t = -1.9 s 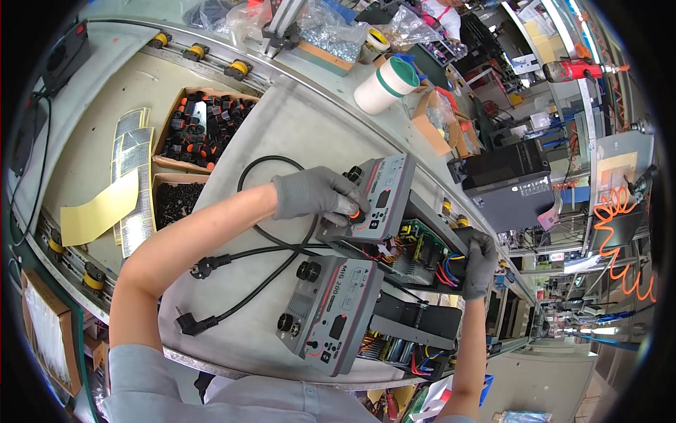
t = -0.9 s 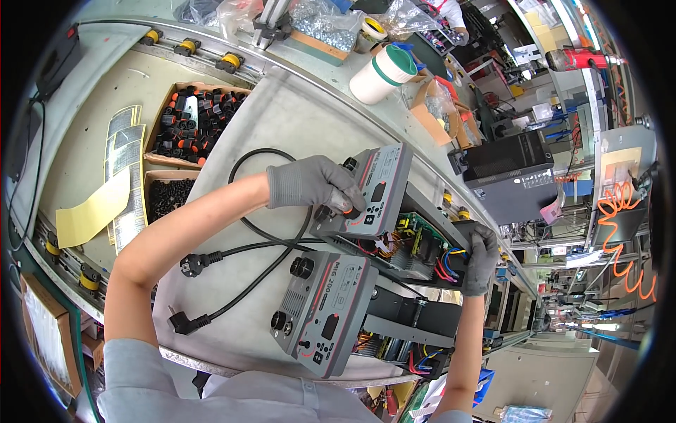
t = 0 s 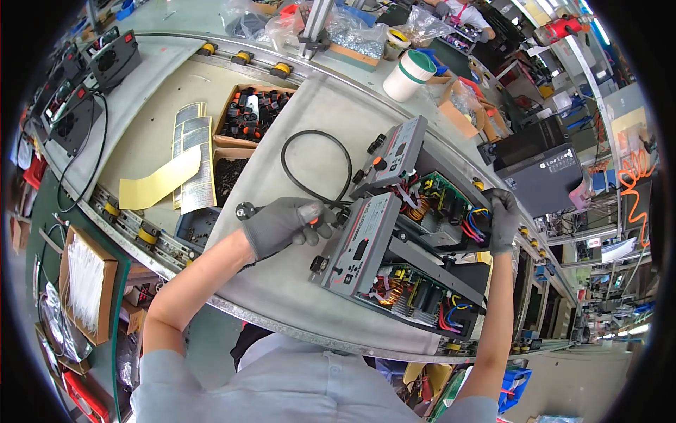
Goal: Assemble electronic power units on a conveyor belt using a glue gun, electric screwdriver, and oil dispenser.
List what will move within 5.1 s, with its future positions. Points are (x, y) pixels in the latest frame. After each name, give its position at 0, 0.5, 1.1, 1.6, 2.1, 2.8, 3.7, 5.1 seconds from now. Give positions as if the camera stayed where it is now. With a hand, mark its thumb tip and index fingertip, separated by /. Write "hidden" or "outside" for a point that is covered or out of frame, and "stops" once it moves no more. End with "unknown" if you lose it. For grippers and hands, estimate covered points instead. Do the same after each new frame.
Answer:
red glue squeeze bottle: hidden hidden hidden hidden hidden (511, 387) (570, 291) (518, 212)
black knob with orange cap: (315, 221) (320, 240) (328, 264) (322, 262) (328, 265) hidden hidden (321, 262)
left hand: (322, 207)/(333, 215) (328, 256)/(338, 247) (323, 266)/(334, 256) (319, 265)/(333, 254) (324, 273)/(334, 259) (291, 156)/(294, 144) (449, 224)/(463, 202) (440, 241)/(453, 219)
right hand: (496, 199)/(495, 193) (495, 197)/(494, 190) (495, 194)/(494, 188) (496, 192)/(494, 186) (496, 194)/(495, 187) (493, 355)/(499, 354) (570, 309)/(582, 296) (510, 207)/(525, 194)

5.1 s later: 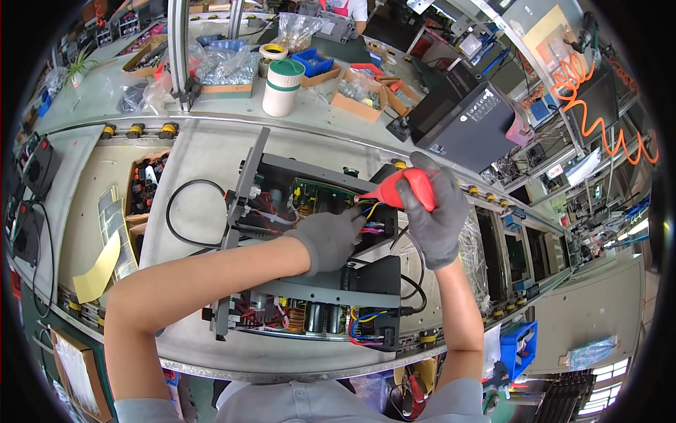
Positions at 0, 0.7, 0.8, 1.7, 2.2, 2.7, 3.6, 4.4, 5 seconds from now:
red glue squeeze bottle: (405, 189) (281, 178) (267, 177) (269, 176) (307, 194) (304, 187) (296, 170) (302, 155) (305, 154)
open gray power unit: (312, 201) (312, 201) (312, 201) (300, 211) (307, 186) (309, 186) stops
left hand: (347, 247)/(358, 218) (255, 215)/(265, 172) (257, 216)/(266, 171) (269, 200)/(276, 156) (280, 157)/(280, 123) (286, 149)/(286, 121) (284, 142)/(285, 116) (284, 132)/(287, 114) (284, 133)/(286, 115)
right hand: (400, 185)/(415, 162) (289, 183)/(288, 149) (278, 183)/(273, 153) (276, 181)/(273, 152) (311, 199)/(309, 171) (307, 193)/(302, 167) (303, 177)/(313, 145) (316, 158)/(325, 130) (314, 159)/(326, 130)

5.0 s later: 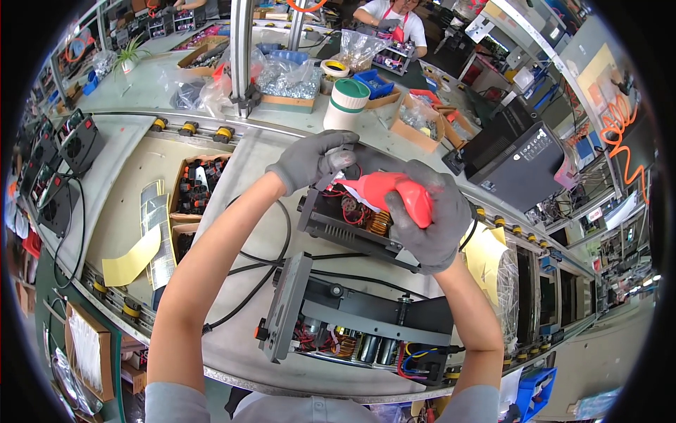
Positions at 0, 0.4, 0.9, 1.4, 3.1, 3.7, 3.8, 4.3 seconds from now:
red glue squeeze bottle: (392, 195) (393, 194) (408, 186) (386, 168) (395, 219) (512, 262) (525, 318) (473, 382)
open gray power unit: (370, 209) (368, 210) (369, 211) (370, 212) (368, 234) (375, 236) stops
left hand: (352, 159)/(354, 139) (351, 163)/(352, 139) (348, 165)/(350, 140) (350, 163)/(352, 140) (300, 234)/(302, 209) (378, 410)/(391, 391) (389, 394)/(398, 373) (402, 369)/(406, 358)
right hand: (389, 195)/(408, 168) (390, 194)/(409, 167) (404, 184)/(426, 158) (383, 165)/(402, 142) (388, 217)/(407, 188) (532, 265)/(541, 234) (556, 339)/(551, 299) (474, 386)/(511, 368)

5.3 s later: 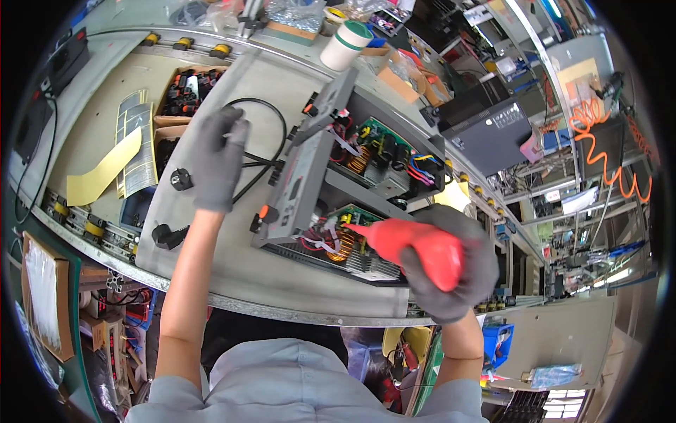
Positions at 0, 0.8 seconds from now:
red glue squeeze bottle: (416, 249) (359, 213)
left hand: (249, 129)/(243, 116) (289, 159)/(286, 154)
right hand: (406, 255)/(443, 215) (342, 215)/(356, 186)

